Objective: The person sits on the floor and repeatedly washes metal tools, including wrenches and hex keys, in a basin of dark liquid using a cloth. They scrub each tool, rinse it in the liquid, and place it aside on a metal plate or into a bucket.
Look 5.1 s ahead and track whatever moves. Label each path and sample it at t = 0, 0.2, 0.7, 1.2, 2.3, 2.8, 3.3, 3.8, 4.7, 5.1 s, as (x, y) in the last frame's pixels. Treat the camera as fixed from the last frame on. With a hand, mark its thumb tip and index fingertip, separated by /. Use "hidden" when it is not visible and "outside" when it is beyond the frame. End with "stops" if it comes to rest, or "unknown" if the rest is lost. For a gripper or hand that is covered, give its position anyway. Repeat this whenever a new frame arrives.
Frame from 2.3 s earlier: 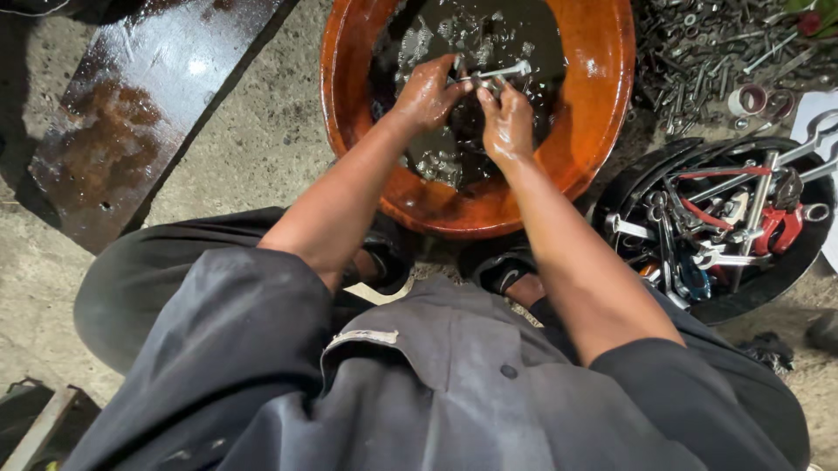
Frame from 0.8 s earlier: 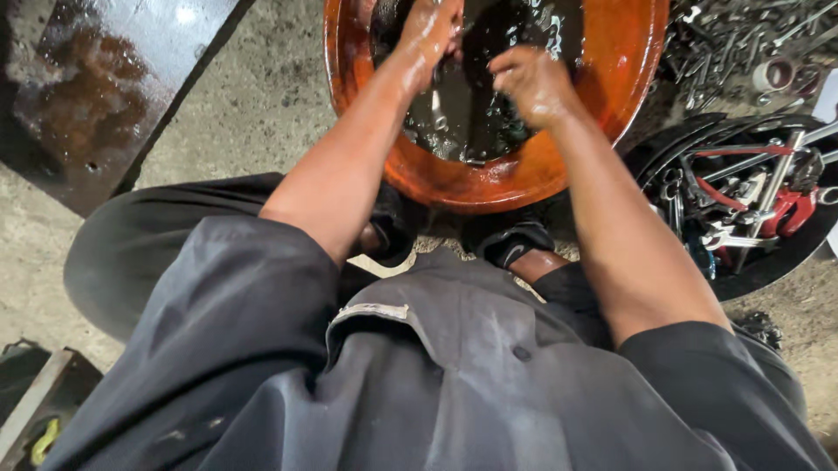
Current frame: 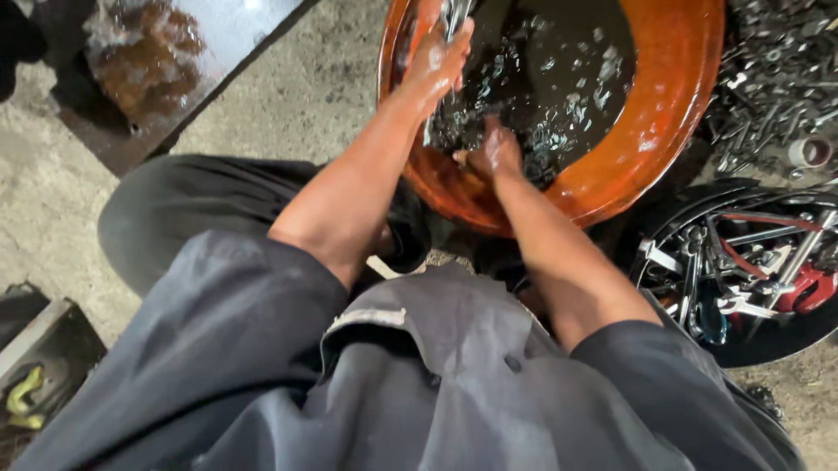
bunch of silver wrenches: (453, 26) (442, 50) (427, 67) (422, 47) (442, 45) (450, 40) (485, 41) (489, 28) (516, 67) (528, 111)
dark green cloth: hidden hidden hidden hidden hidden (526, 131) (512, 145) (562, 94) (587, 26) (575, 20)
left hand: (471, 23)/(465, 42) (467, 9)/(459, 39) (449, 10)/(444, 35) (448, 16)/(435, 36) (460, 16)/(449, 50) (470, 17)/(477, 31) (493, 35)/outside (497, 13)/(515, 13) (530, 55)/(548, 49) (560, 95)/(574, 92)
right hand: (456, 161)/(482, 133) (456, 162)/(467, 123) (462, 178)/(449, 152) (491, 148)/(493, 124) (501, 144)/(496, 109) (555, 87)/(539, 62) (511, 159)/(518, 138) (588, 77)/(574, 70) (591, 33)/outside outside

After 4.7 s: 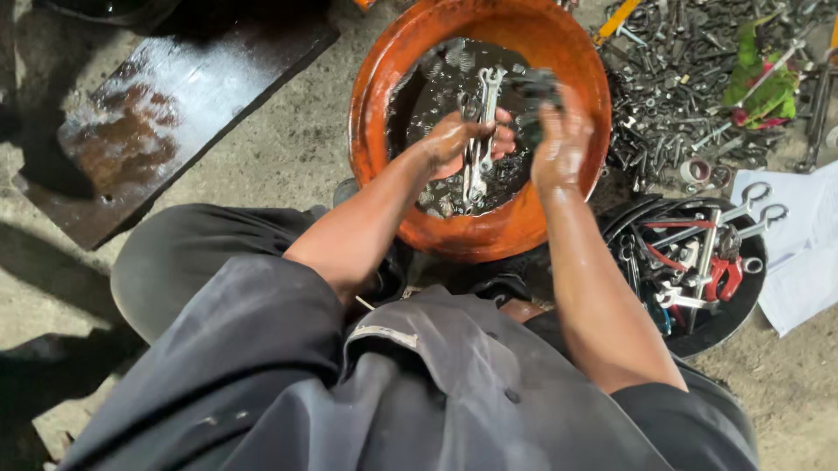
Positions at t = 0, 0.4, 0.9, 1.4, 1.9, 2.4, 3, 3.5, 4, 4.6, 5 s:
bunch of silver wrenches: (482, 135) (495, 169) (471, 131) (482, 143) (493, 145) (465, 102) (477, 102) (477, 112) (484, 112) (494, 119) (505, 132)
dark green cloth: (533, 102) (523, 100) (558, 124) (513, 118) (480, 80) hidden hidden hidden hidden hidden hidden
left hand: (492, 125)/(506, 122) (519, 155)/(530, 153) (441, 67)/(502, 82) (453, 65)/(516, 87) (492, 100)/(504, 101) (446, 35)/(465, 48) (458, 39)/(485, 48) (480, 69)/(487, 63) (493, 96)/(503, 70) (502, 134)/(512, 109) (518, 145)/(536, 134)
right hand: (537, 108)/(542, 82) (552, 79)/(547, 86) (576, 91)/(583, 77) (522, 54)/(503, 44) (506, 22)/(475, 45) (502, 189)/(503, 177) (476, 175)/(496, 152) (504, 165)/(487, 168) (509, 164)/(491, 169) (516, 164)/(503, 168) (483, 178)/(509, 142)

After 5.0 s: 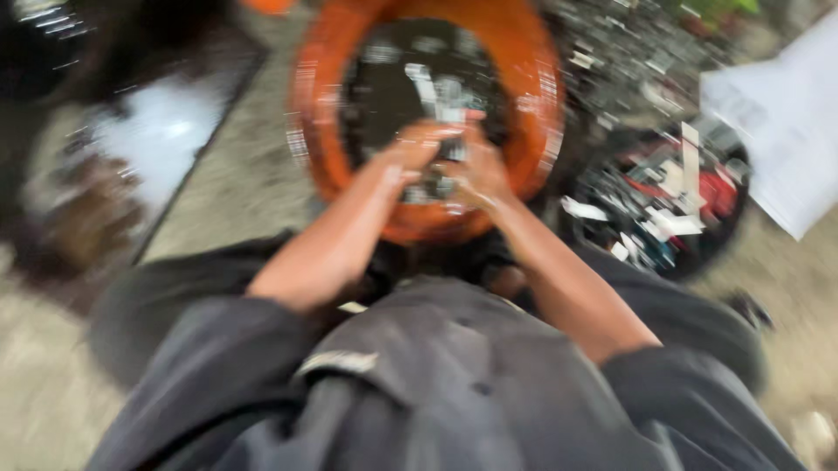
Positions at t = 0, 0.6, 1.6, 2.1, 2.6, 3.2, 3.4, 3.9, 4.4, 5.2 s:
bunch of silver wrenches: (445, 115) (492, 101) (695, 133) (688, 136) (677, 140) hidden hidden hidden hidden hidden
left hand: (459, 126)/(477, 111) (470, 113)/(479, 110) (381, 119)/(376, 97) (386, 120)/(381, 98) (390, 124)/(385, 102) (441, 84)/(436, 55) (415, 90)/(410, 60) (397, 111)/(395, 66) (407, 140)/(401, 102) (392, 202)/(398, 174)
right hand: (435, 167)/(454, 124) (477, 117)/(471, 116) (673, 122)/(675, 121) (657, 137)/(668, 130) (633, 150)/(649, 136) (576, 154)/(585, 143) (628, 136)/(638, 131) (433, 126)/(441, 80) (421, 144)/(428, 105) (443, 214)/(430, 177)

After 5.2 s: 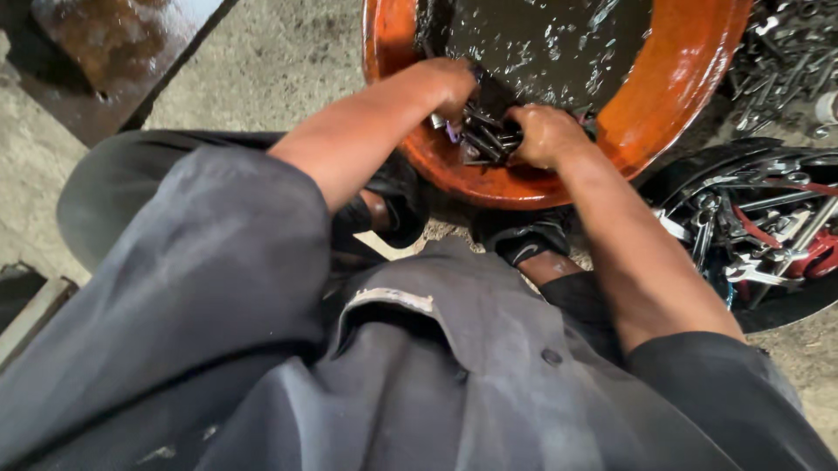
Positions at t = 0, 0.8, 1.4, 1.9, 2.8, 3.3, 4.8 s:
bunch of hex keys: (484, 132) (489, 125) (503, 65) (534, 51) (529, 53) (510, 57) (487, 43)
left hand: (457, 134)/(469, 104) (466, 129)/(467, 111) (490, 5)/(499, 17) (515, 11)/(483, 21) (502, 32)/(516, 23) (521, 35)/(523, 26) (500, 38)/(528, 23)
right hand: (509, 163)/(507, 118) (504, 171)/(497, 105) (508, 133)/(511, 105) (512, 109)/(511, 81) (580, 37)/(559, 39) (551, 61)/(546, 34) (479, 157)/(504, 120)

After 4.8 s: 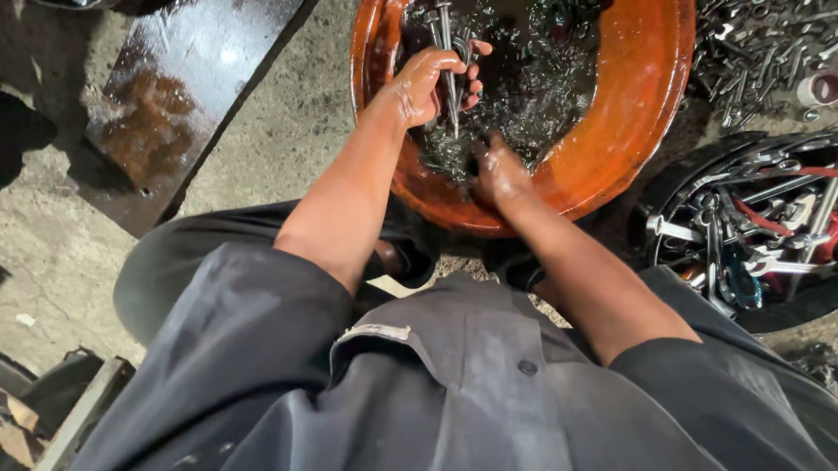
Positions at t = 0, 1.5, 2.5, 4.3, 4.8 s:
bunch of hex keys: (450, 72) (479, 105) (517, 112) hidden hidden
bunch of dark hex keys: hidden hidden hidden (475, 161) (499, 163)
left hand: (462, 66)/(486, 47) (476, 99)/(505, 76) (520, 95)/(511, 97) unknown
right hand: (466, 174)/(487, 134) (509, 101)/(509, 91) (525, 110)/(524, 97) (496, 175)/(476, 151) (487, 161)/(481, 153)

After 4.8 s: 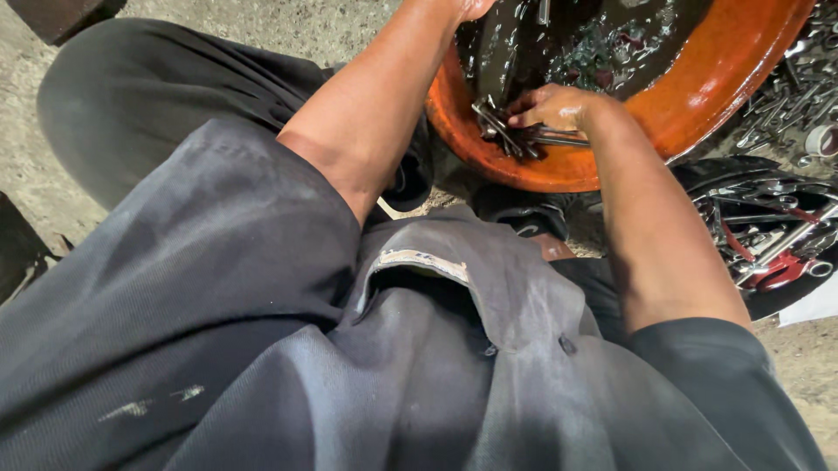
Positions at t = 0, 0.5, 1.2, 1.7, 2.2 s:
bunch of hex keys: hidden outside (595, 34) (588, 31) (580, 18)
bunch of dark hex keys: (521, 132) (564, 102) (612, 66) (641, 58) hidden
right hand: (512, 125)/(505, 115) (553, 104)/(540, 77) (620, 26)/(628, 14) (645, 20)/(648, 15) (527, 65)/(548, 37)

